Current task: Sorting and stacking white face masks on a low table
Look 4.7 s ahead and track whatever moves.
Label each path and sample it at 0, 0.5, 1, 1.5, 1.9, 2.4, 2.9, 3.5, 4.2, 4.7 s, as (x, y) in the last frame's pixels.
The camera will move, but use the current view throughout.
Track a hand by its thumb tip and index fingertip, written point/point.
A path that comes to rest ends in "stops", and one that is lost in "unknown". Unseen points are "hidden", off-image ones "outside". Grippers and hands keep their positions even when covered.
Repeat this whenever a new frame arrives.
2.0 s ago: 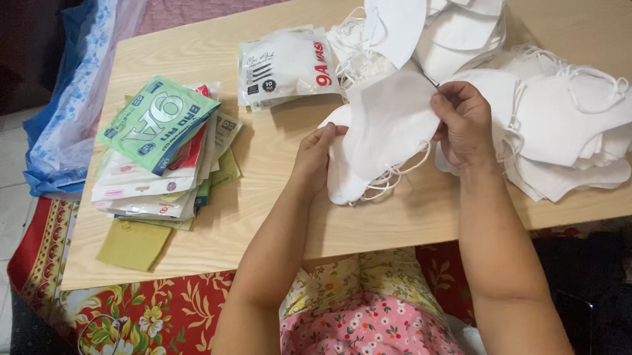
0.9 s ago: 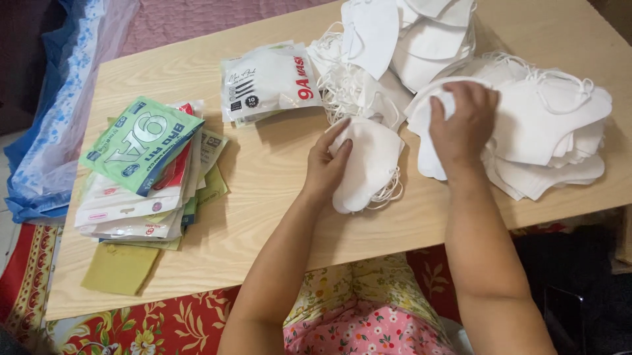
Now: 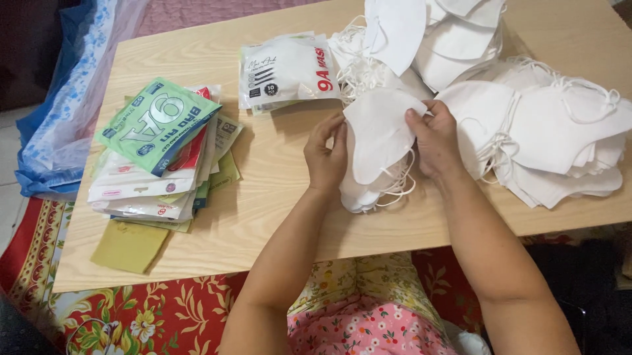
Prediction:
stack of white face masks: (367, 179) (370, 159) (367, 158) (376, 161) (375, 158) (375, 168) (374, 160) (373, 160) (366, 158) (362, 155)
white face mask: (381, 132) (370, 151) hidden hidden hidden hidden hidden hidden hidden hidden
white face mask: (478, 120) (451, 114) (470, 101) (380, 154) hidden hidden hidden hidden hidden hidden
white face mask: hidden hidden hidden hidden (468, 121) (382, 143) (376, 154) hidden hidden hidden
white face mask: hidden hidden hidden hidden hidden (464, 124) (464, 124) (464, 122) (389, 168) (439, 159)
left hand: (344, 126)/(343, 118) (347, 134)/(358, 124) (343, 136)/(353, 126) (355, 135)/(355, 125) (349, 135)/(361, 127) (349, 126)/(353, 126) (346, 143)/(359, 127) (346, 144)/(359, 129) (349, 145)/(354, 128) (342, 144)/(348, 127)
right hand: (409, 109)/(418, 103) (448, 91)/(463, 79) (504, 73)/(511, 72) (435, 97)/(437, 92) (494, 105)/(502, 97) (418, 115)/(427, 109) (472, 112)/(496, 95) (506, 87)/(507, 76) (388, 209)/(397, 141) (459, 158)/(452, 141)

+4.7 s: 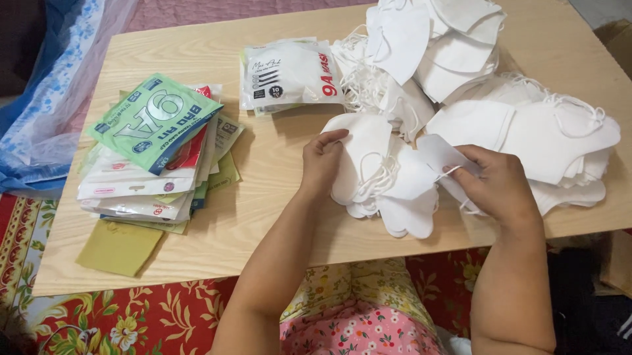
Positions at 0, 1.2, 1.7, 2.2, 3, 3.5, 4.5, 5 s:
stack of white face masks: (359, 162) (357, 152) (357, 154) (358, 157) (358, 158) (357, 153) (370, 146) (372, 137)
white face mask: (446, 168) (357, 144) hidden hidden hidden hidden hidden hidden
white face mask: (409, 192) (409, 192) (431, 150) (364, 151) hidden hidden hidden hidden
white face mask: hidden hidden hidden (407, 183) (455, 145) (361, 155) hidden hidden
white face mask: hidden hidden hidden hidden (405, 196) (405, 196) (337, 174) (331, 194)
left hand: (340, 150)/(346, 133) (337, 138)/(336, 126) (342, 132)/(341, 125) (333, 129)/(336, 131) (334, 139)/(337, 119) (334, 135)/(327, 115) (333, 140)/(340, 126) (338, 134)/(345, 127)
right hand: (455, 168)/(448, 151) (407, 178)/(422, 156) (458, 129)/(463, 135) (417, 140)/(415, 155) (489, 132)/(491, 116) (415, 150)/(432, 138) (398, 143)/(426, 124) (337, 188)/(356, 134)

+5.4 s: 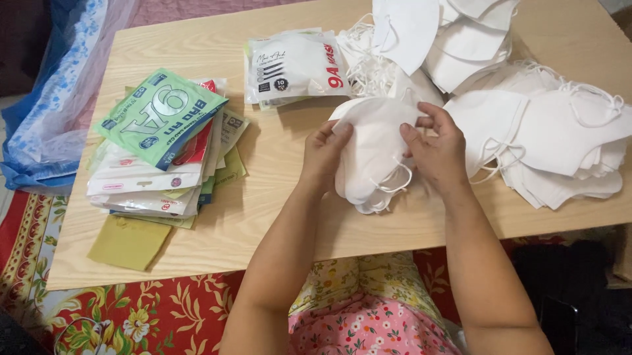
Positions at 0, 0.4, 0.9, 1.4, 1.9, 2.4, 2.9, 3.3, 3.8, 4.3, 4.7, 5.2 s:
stack of white face masks: (371, 158) (342, 128) (364, 141) (390, 137) (388, 139) (384, 146) (341, 126) (354, 121) (347, 119) (354, 119) (374, 128) (358, 127)
white face mask: (375, 148) (343, 124) hidden hidden hidden hidden hidden hidden hidden hidden hidden hidden
bunch of white face masks: hidden (382, 169) (479, 115) (470, 143) (470, 143) (470, 143) (470, 143) hidden hidden hidden hidden hidden
white face mask: hidden hidden hidden (482, 106) (496, 107) (387, 138) (343, 122) hidden hidden hidden hidden hidden
white face mask: hidden hidden hidden hidden hidden hidden (386, 143) (441, 106) (351, 115) hidden hidden hidden
white face mask: hidden hidden hidden hidden hidden hidden hidden (388, 142) (393, 141) (460, 94) (394, 126) (362, 125)
left hand: (348, 127)/(346, 122) (318, 113)/(319, 108) (340, 124)/(340, 115) (368, 118)/(367, 111) (360, 117)/(361, 111) (367, 126)/(343, 89) (321, 109)/(321, 94) (334, 106)/(338, 95) (321, 99)/(306, 74) (331, 107)/(331, 92) (383, 128)/(375, 109) (341, 117)/(350, 107)
right hand: (402, 125)/(421, 106) (375, 163)/(404, 122) (474, 119)/(536, 79) (517, 98)/(518, 80) (551, 93)/(562, 88) (421, 113)/(426, 111) (405, 129)/(417, 124) (470, 98)/(477, 96) (393, 140)/(416, 119) (486, 99)/(499, 104) (419, 122)/(427, 120) (431, 131)/(443, 117)

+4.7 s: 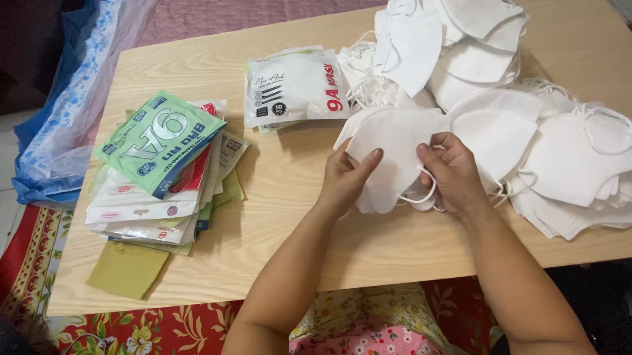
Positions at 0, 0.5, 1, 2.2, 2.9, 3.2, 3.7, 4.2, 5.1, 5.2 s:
stack of white face masks: (373, 153) (356, 152) (352, 150) (362, 159) (352, 155) (369, 162) (358, 153) (358, 156) (369, 159) (370, 160)
white face mask: (393, 154) (360, 152) hidden hidden hidden hidden hidden hidden hidden hidden
white face mask: hidden (421, 160) (417, 156) (366, 151) hidden hidden hidden hidden hidden hidden
white face mask: hidden hidden hidden (421, 162) (449, 136) (387, 162) (363, 149) hidden hidden hidden
white face mask: hidden hidden hidden hidden hidden hidden (423, 162) (445, 144) (373, 159) hidden
left hand: (383, 153)/(374, 134) (340, 141)/(348, 132) (335, 141)/(341, 130) (340, 142)/(325, 111) (328, 143)/(340, 128) (367, 153)/(365, 145) (329, 140)/(331, 112) (329, 143)/(340, 127) (346, 142)/(352, 131) (346, 144)/(353, 134)
right hand: (420, 147)/(428, 145) (434, 152)/(446, 138) (425, 149)/(442, 120) (431, 139)/(446, 122) (486, 125)/(497, 118) (421, 148)/(427, 137) (415, 154)/(447, 118) (484, 127)/(490, 128) (451, 138)/(488, 103) (453, 137)/(473, 115)

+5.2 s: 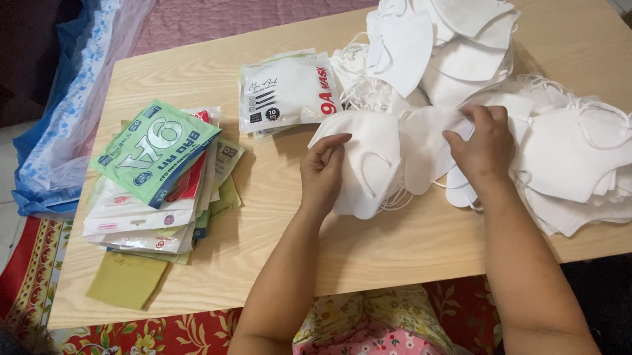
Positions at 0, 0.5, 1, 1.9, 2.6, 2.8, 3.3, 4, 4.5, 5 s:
stack of white face masks: (363, 162) (356, 161) (353, 160) (336, 144) (381, 160) (383, 162) (382, 169) (376, 167) (377, 172) (371, 161)
white face mask: (431, 144) (426, 149) (449, 109) (332, 134) hidden hidden hidden hidden hidden hidden
white face mask: hidden hidden hidden (384, 176) (463, 125) (466, 122) (388, 157) hidden hidden hidden
white face mask: hidden hidden hidden hidden hidden hidden (485, 133) (475, 112) (380, 164) (373, 155)
white face mask: hidden hidden hidden hidden hidden hidden hidden (474, 172) (474, 172) (478, 159)
left hand: (339, 146)/(346, 136) (335, 152)/(341, 138) (330, 147)/(340, 135) (309, 124)/(314, 114) (356, 142)/(358, 139) (361, 145)/(362, 142) (357, 145)/(364, 146) (351, 153)/(358, 136) (366, 158)/(356, 133) (347, 149)/(348, 133)
right hand: (446, 135)/(466, 113) (446, 136)/(455, 121) (494, 96)/(503, 88) (380, 161)/(406, 137) (492, 110)/(501, 102) (506, 99)/(507, 89) (426, 132)/(437, 132) (526, 97)/(533, 95) (408, 130)/(416, 125) (478, 143)/(510, 118)

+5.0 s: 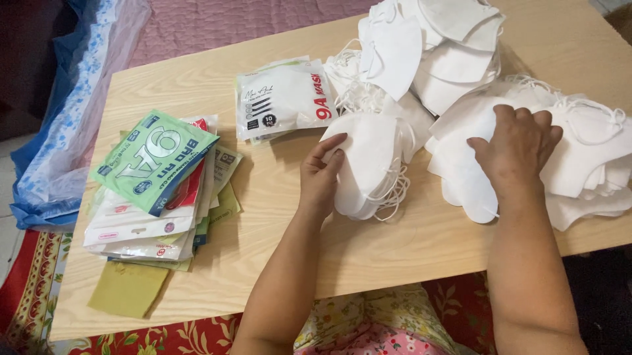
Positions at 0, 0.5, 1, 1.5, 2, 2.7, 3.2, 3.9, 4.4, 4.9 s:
stack of white face masks: (365, 164) (358, 175) (373, 169) (363, 174) (344, 154) (371, 162) (360, 174) (371, 170) stops
white face mask: (468, 158) (401, 153) (374, 169) hidden hidden hidden hidden hidden hidden hidden
white face mask: hidden hidden (472, 141) (415, 144) (344, 149) hidden hidden hidden hidden hidden
white face mask: hidden hidden hidden hidden (388, 163) (447, 134) (408, 144) (373, 166) hidden hidden
white face mask: hidden hidden hidden hidden hidden hidden (461, 108) (434, 133) (380, 163) (373, 169)
white face mask: hidden hidden hidden hidden hidden hidden hidden hidden (451, 118) (439, 130)
left hand: (342, 153)/(342, 137) (347, 145)/(354, 139) (350, 149)/(335, 124) (344, 143)/(354, 137) (318, 145)/(311, 123) (344, 155)/(348, 139) (346, 147)/(351, 140) (343, 165)/(357, 141) (346, 148)/(343, 143) (344, 165)/(339, 126)
right hand: (471, 143)/(500, 118) (424, 115)/(436, 108) (483, 117)/(518, 104) (449, 107)/(461, 99) (398, 139)/(424, 128) (461, 132)/(499, 101) (433, 124)/(439, 119) (450, 124)/(474, 105) (394, 142)/(405, 129) (456, 130)/(483, 103)

